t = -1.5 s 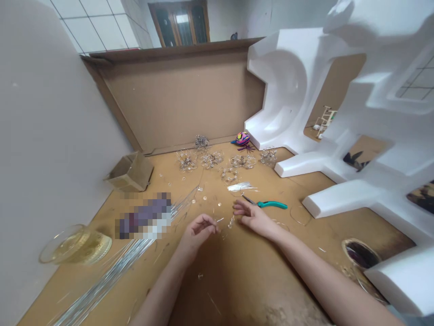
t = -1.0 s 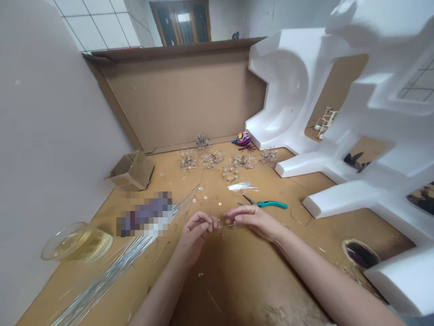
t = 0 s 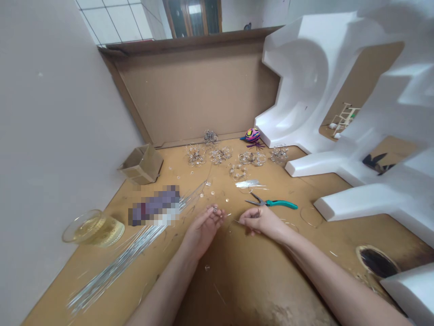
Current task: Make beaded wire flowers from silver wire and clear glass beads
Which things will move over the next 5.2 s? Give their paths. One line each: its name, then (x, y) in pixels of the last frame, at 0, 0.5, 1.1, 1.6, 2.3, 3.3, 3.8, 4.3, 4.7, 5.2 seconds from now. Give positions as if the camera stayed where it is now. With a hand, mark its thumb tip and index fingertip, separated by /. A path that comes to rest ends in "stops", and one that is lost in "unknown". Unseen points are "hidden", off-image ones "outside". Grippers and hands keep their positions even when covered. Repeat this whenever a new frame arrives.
silver wire strung with clear beads: (240, 223) (239, 227) (239, 228) (239, 226) (237, 225) (238, 220) (239, 228) (236, 231) stops
clear glass bead: (207, 267) (207, 267) (207, 267) (207, 267) (207, 267) (216, 226) (219, 209) stops
clear glass bead: (216, 209) (218, 210) (219, 211) (222, 212) (233, 224) hidden hidden hidden hidden hidden
left hand: (214, 210)/(216, 208) (218, 208)/(218, 214) (219, 209)/(218, 215) (222, 213)/(221, 212) (234, 223)/(236, 222) (217, 238)/(218, 239) (219, 208)/(222, 211) stops
right hand: (240, 222)/(240, 226) (240, 227)/(240, 229) (241, 229)/(241, 231) (242, 227)/(240, 229) (237, 224)/(237, 224) (242, 219)/(239, 219) (244, 228)/(237, 229) (243, 231)/(236, 233) stops

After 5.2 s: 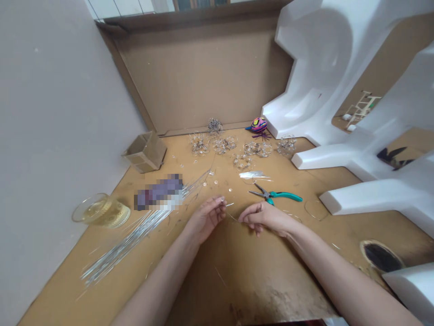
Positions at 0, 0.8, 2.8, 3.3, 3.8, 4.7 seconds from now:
silver wire strung with clear beads: (238, 220) (247, 212) (248, 208) (246, 212) (244, 209) (241, 216)
clear glass bead: (223, 200) (240, 212) hidden hidden hidden hidden
left hand: (223, 200)/(224, 200) (233, 211)/(234, 212) unknown
right hand: (246, 221)/(238, 222) (251, 192)/(238, 200) (251, 195)/(243, 202) (245, 210)/(243, 207) (246, 207)/(244, 210) (247, 219)/(242, 220)

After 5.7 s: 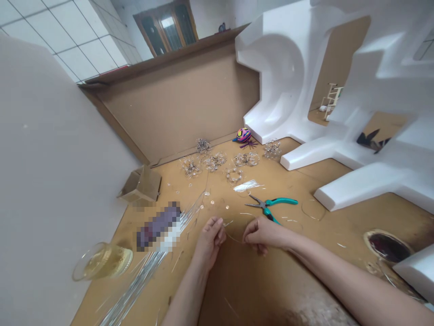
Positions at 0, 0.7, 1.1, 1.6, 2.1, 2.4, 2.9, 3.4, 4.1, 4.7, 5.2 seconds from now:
teal-handled needle-nose pliers: (267, 206) (267, 206) (267, 206) (267, 206) (267, 206) (267, 206) (267, 206) (267, 207) (278, 222) (269, 228) (267, 223)
silver wire strung with clear beads: (242, 242) (241, 229) (241, 224) (240, 223) (238, 231) (239, 232) (238, 234) (237, 233) (235, 231) stops
left hand: (222, 219)/(221, 226) (231, 224)/(231, 228) (227, 222)/(226, 224) (227, 223)/(224, 225) (217, 220)/(218, 222) (214, 219)/(219, 224) (226, 224)/(231, 231) (227, 225)/(233, 231) (229, 226)/(236, 233) (232, 229)/(238, 234) (232, 229)/(241, 231)
right hand: (250, 242)/(246, 247) (243, 217)/(237, 223) (245, 230)/(237, 220) (244, 210)/(243, 216) (246, 215)/(241, 219) (247, 216)/(245, 219) (242, 224)/(243, 224) (278, 222)/(273, 197) (289, 238)/(282, 229) (279, 244)/(273, 235) (289, 223)/(280, 219)

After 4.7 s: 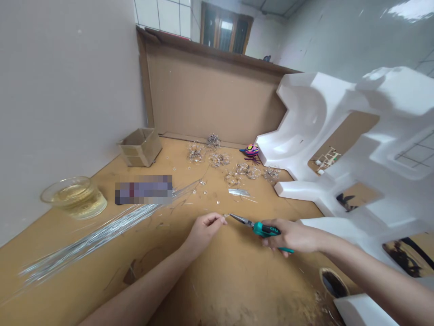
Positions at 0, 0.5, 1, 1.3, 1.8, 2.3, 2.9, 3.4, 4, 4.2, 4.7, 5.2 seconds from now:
teal-handled needle-nose pliers: (260, 228) (258, 225) (257, 214) (264, 224) stops
silver wire strung with clear beads: (224, 220) (226, 221) (223, 232) (233, 230) (237, 235) (232, 239) (232, 240) (235, 243) (237, 243) (237, 243) (234, 240) (231, 248)
left hand: (224, 219)/(226, 226) (226, 218)/(230, 225) (220, 213)/(224, 218) (220, 212)/(223, 217) (219, 214)/(221, 218) (223, 215)/(225, 220) (228, 220)/(230, 226) (229, 224)/(234, 229) (234, 228)/(231, 231) (233, 229)/(230, 232) (230, 226)/(228, 232) (233, 228)/(231, 231)
right hand: (265, 244)/(258, 238) (276, 232)/(268, 227) (266, 225)/(260, 208) (263, 233)/(267, 222) (256, 228)/(249, 219) (243, 221)/(239, 230) (239, 219)/(237, 229) (250, 227)/(247, 237) (242, 227)/(243, 235) (243, 226)/(244, 235) (245, 231)/(241, 242) (242, 233)/(241, 239)

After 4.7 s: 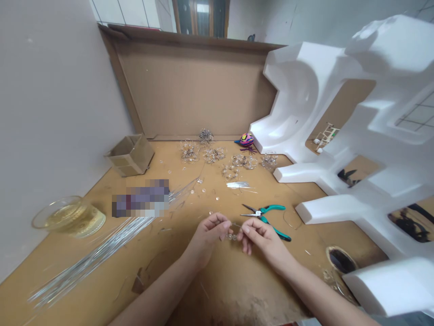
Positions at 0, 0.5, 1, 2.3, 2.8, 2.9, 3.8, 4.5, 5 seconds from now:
teal-handled needle-nose pliers: (262, 214) (262, 214) (262, 214) (273, 210) (258, 217) (258, 218) (256, 223) (264, 224) (260, 221)
silver wire strung with clear beads: (234, 236) (232, 244) (232, 244) (227, 252) (224, 261) (226, 263) (226, 265) (229, 244) (233, 241)
left hand: (229, 223)/(228, 228) (232, 224)/(231, 227) (233, 225)/(230, 228) (226, 218)/(230, 221) (226, 222)/(225, 231) (225, 221)/(225, 231) (225, 222)/(224, 232) (221, 215)/(223, 222) (222, 214)/(225, 220)
right hand: (243, 226)/(242, 237) (241, 227)/(242, 233) (242, 227)/(243, 232) (278, 220)/(272, 210) (264, 221)/(258, 209) (264, 222)/(257, 210) (261, 227)/(255, 219) (270, 236)/(263, 231) (261, 228)/(260, 215)

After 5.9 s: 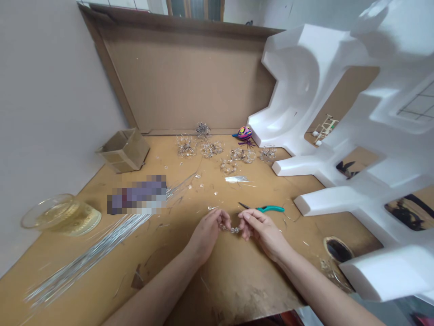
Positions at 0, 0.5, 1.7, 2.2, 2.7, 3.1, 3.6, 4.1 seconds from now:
teal-handled needle-nose pliers: (259, 211) (259, 211) (259, 211) (259, 211) (259, 211) (259, 211) (260, 215) (268, 215)
silver wire strung with clear beads: (233, 229) (234, 234) (236, 247) (236, 247) (237, 241) (227, 236) (223, 241) (223, 237)
left hand: (221, 209)/(228, 219) (227, 215)/(225, 234) (229, 223)/(234, 232) (227, 227)/(234, 233) (229, 219)/(234, 226) (226, 212)/(232, 221) stops
right hand: (245, 213)/(240, 217) (238, 220)/(237, 228) (240, 220)/(239, 228) (241, 225)/(241, 230) (247, 218)/(244, 227) (248, 225)/(243, 230) (269, 228)/(260, 210) (277, 222)/(273, 213)

